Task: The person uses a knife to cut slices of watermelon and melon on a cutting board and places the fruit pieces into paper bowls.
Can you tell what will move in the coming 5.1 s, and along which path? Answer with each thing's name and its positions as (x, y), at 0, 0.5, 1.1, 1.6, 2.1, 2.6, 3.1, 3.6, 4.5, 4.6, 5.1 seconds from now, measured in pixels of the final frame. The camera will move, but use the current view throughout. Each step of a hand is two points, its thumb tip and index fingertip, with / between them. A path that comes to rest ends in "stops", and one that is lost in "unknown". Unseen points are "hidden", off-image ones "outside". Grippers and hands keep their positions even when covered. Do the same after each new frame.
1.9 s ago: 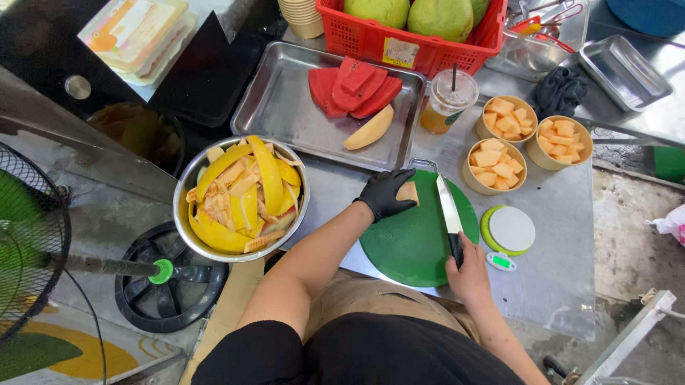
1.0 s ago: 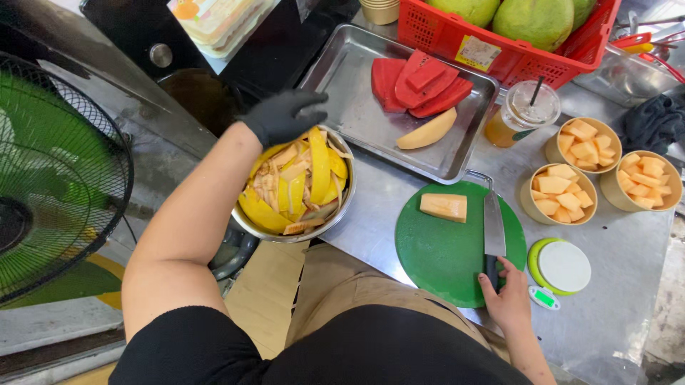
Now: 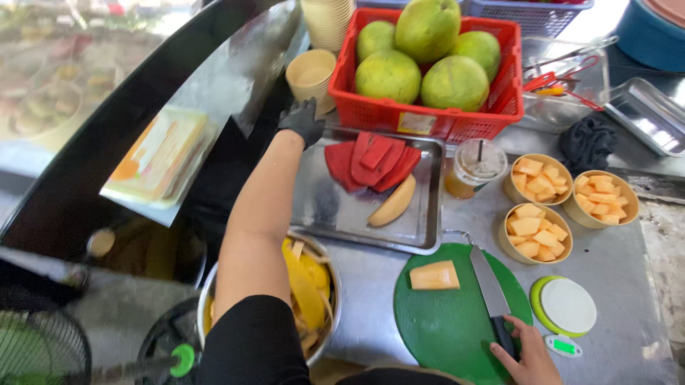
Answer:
kitchen knife with black handle: (492, 297) (508, 312) (513, 326) (499, 300) (507, 320) (520, 318) (543, 359) (533, 344) (497, 384) (491, 378) (481, 382)
brown paper bowl: (311, 71) (320, 84) (297, 53) (590, 319) stops
small watermelon block: (376, 152) (376, 152) (376, 152) (376, 152) (376, 152) (376, 152) (377, 157) (407, 196) (461, 343) stops
peeled orange melon chunk: (435, 276) (435, 276) (435, 276) (435, 276) (453, 295) (470, 285) (459, 286) stops
left hand: (322, 127)/(313, 101) (326, 97)/(325, 97) (304, 86)/(301, 78) (573, 352)/(581, 349) (468, 318)/(465, 278) (472, 297)/(476, 264) (381, 172)/(363, 151) (407, 208)/(389, 184) (449, 364)/(438, 321) (449, 364)/(438, 322) (456, 369)/(435, 316)
right hand: (491, 346)/(508, 317) (507, 367)/(520, 333) outside/(521, 346) (500, 379)/(514, 343) (508, 379)/(518, 337) (528, 370)/(539, 338) outside/(553, 367) outside/(549, 360) outside outside outside

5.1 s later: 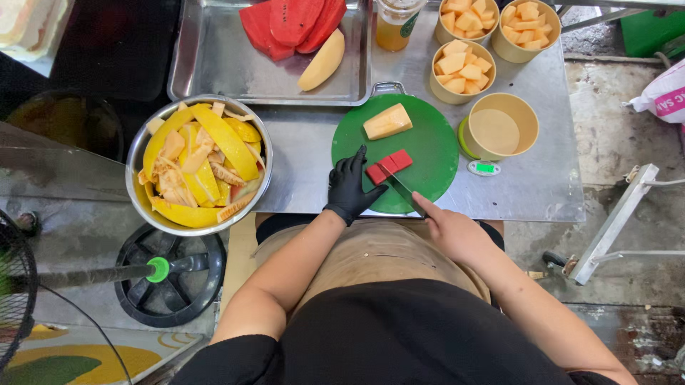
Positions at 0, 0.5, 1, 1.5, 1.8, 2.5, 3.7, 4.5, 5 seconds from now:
kitchen knife with black handle: (400, 186) (473, 194) (564, 203) (560, 209) (564, 227) (524, 176) (503, 175) (417, 172) (395, 169)
small watermelon block: (390, 167) (398, 160) (513, 128) (511, 125) (515, 116) (424, 135) stops
large watermelon slice: (295, 20) (295, 20) (295, 20) (295, 20) (295, 20) (295, 20) outside (368, 166) (379, 171)
left hand: (384, 188)/(363, 146) (402, 172)/(396, 146) (499, 143)/(515, 121) (501, 139)/(512, 116) (504, 135)/(515, 108) (394, 51)/(380, 16) (294, 1)/outside (366, 172)/(323, 141) (368, 177)/(362, 169)
right hand: (430, 224)/(417, 193) (482, 236)/(490, 201) (550, 247)/(576, 219) (548, 250)/(572, 225) (551, 267)/(575, 244) (519, 218)/(540, 188) (497, 201)/(514, 177) (437, 213)/(432, 176) (421, 206)/(411, 170)

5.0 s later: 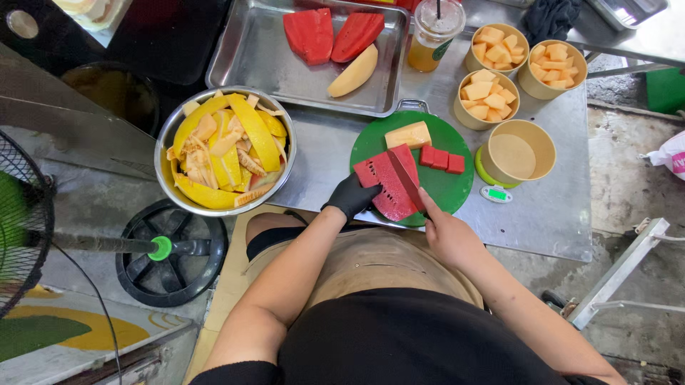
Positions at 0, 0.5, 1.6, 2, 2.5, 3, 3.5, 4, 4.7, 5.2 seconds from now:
kitchen knife with black handle: (408, 184) (403, 183) (393, 194) (428, 193) (462, 205) (462, 206) (458, 200) (458, 209) (448, 210) (421, 186)
large watermelon slice: (392, 183) (391, 180) (408, 169) (408, 169) (408, 169) (408, 169) (408, 169) (408, 169) (410, 175) (393, 180)
seeded watermelon strip: hidden hidden (367, 185) (365, 183) (352, 126) (364, 84) (369, 77) stops
long watermelon strip: hidden hidden (391, 179) (391, 179) (391, 179) (391, 179) (393, 186) (377, 79) (365, 89) (365, 89)
left hand: (380, 188)/(374, 180) (378, 189)/(371, 181) (366, 187)/(361, 176) (375, 180)/(346, 152) (342, 119)/(352, 115) (362, 96)/(351, 82) (377, 185)/(386, 176) (368, 97)/(361, 81) (403, 196)/(406, 170) (382, 209)/(375, 165)
right hand: (428, 224)/(423, 186) (421, 221)/(415, 186) (419, 236)/(414, 202) (441, 235)/(446, 200) (466, 245)/(479, 213) (464, 250)/(479, 216) (461, 240)/(475, 206) (462, 252)/(477, 217) (461, 249)/(463, 215) (441, 230)/(435, 195)

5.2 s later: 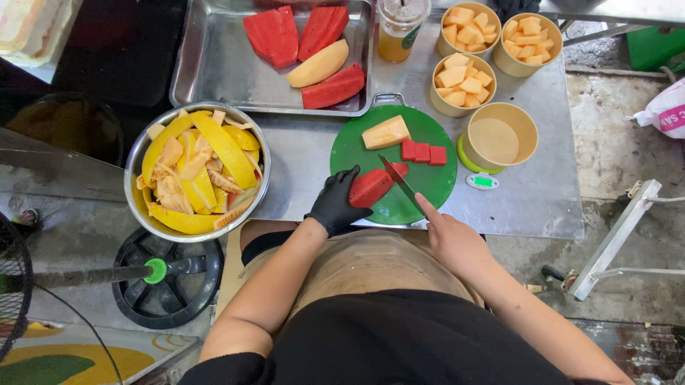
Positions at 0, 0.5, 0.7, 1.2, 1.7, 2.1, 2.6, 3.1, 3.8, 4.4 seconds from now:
kitchen knife with black handle: (405, 187) (380, 195) (393, 199) (416, 219) (488, 196) (532, 169) (443, 218) (502, 231) (455, 216) (390, 186)
large watermelon slice: (375, 185) (372, 184) (368, 181) (379, 181) (450, 146) (484, 137) (493, 135) stops
left hand: (369, 214)/(357, 168) (364, 206)/(346, 171) (355, 199)/(336, 166) (371, 189)/(380, 165) (436, 159)/(455, 131) (479, 128)/(484, 122) (394, 194)/(396, 166) (465, 152)/(479, 136) (364, 193)/(350, 146) (374, 198)/(353, 165)
right hand: (431, 230)/(420, 194) (416, 236)/(397, 202) (420, 233)/(409, 197) (435, 240)/(424, 212) (506, 222)/(497, 189) (540, 204)/(544, 170) (463, 240)/(450, 209) (516, 263)/(513, 229) (478, 245)/(464, 213) (417, 226)/(406, 191)

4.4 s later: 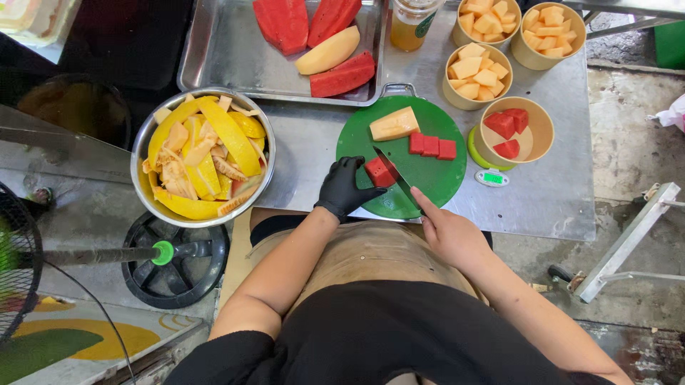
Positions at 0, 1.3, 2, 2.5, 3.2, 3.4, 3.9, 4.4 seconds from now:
kitchen knife with black handle: (399, 181) (477, 209) (569, 197) (568, 207) (573, 208) (572, 210) (574, 212) (533, 203)
left hand: (383, 192)/(362, 158) (445, 179)/(451, 142) (524, 147)/(544, 114) (505, 158)/(496, 137) (495, 138)/(489, 118) (489, 157)/(488, 135) (475, 129)/(459, 109) (442, 163)/(448, 139)
right hand: (425, 222)/(415, 187) (492, 234)/(485, 201) (571, 224)/(582, 192) (572, 236)/(580, 207) (577, 238)/(585, 209) (576, 239)/(585, 209) (573, 246)/(589, 214) (540, 242)/(548, 207)

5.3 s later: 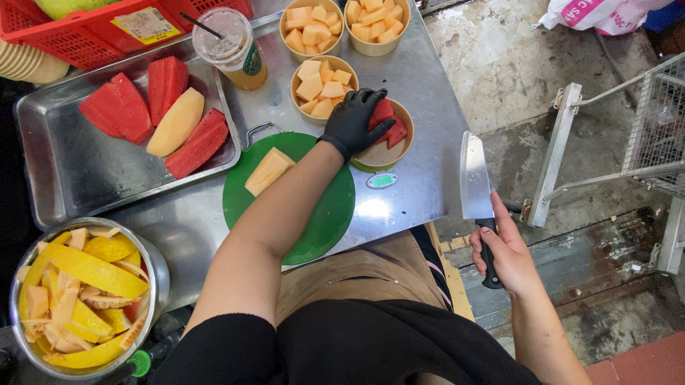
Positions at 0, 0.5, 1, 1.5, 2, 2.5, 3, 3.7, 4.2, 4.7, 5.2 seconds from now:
kitchen knife with black handle: (477, 197) (458, 199) (460, 202) (461, 199) (387, 214) (387, 219) (384, 217) (326, 227) (322, 224) (398, 218) (466, 214)
long watermelon strip: (199, 148) (199, 148) (199, 148) (199, 148) (199, 148) (194, 142) (209, 131) (245, 199) (269, 221) stops
peeled orange melon chunk: (269, 171) (269, 171) (269, 171) (275, 165) stops
left hand: (389, 126)/(383, 93) (358, 141)/(355, 109) (361, 137)/(350, 101) (278, 171)/(257, 137) (261, 198)/(236, 164) (229, 145)/(208, 128) (210, 152)/(191, 128) (253, 219)/(245, 203) (283, 231)/(271, 215) (311, 198)/(309, 191) (418, 131)/(407, 109)
right hand: (483, 232)/(491, 192) (467, 237)/(473, 195) (468, 239)/(475, 197) (468, 241)/(478, 195) (402, 259)/(403, 211) (399, 260)/(403, 215) (394, 258)/(399, 214) (351, 263)/(339, 226) (349, 256)/(336, 218) (411, 260)/(415, 221) (466, 257)/(483, 221)

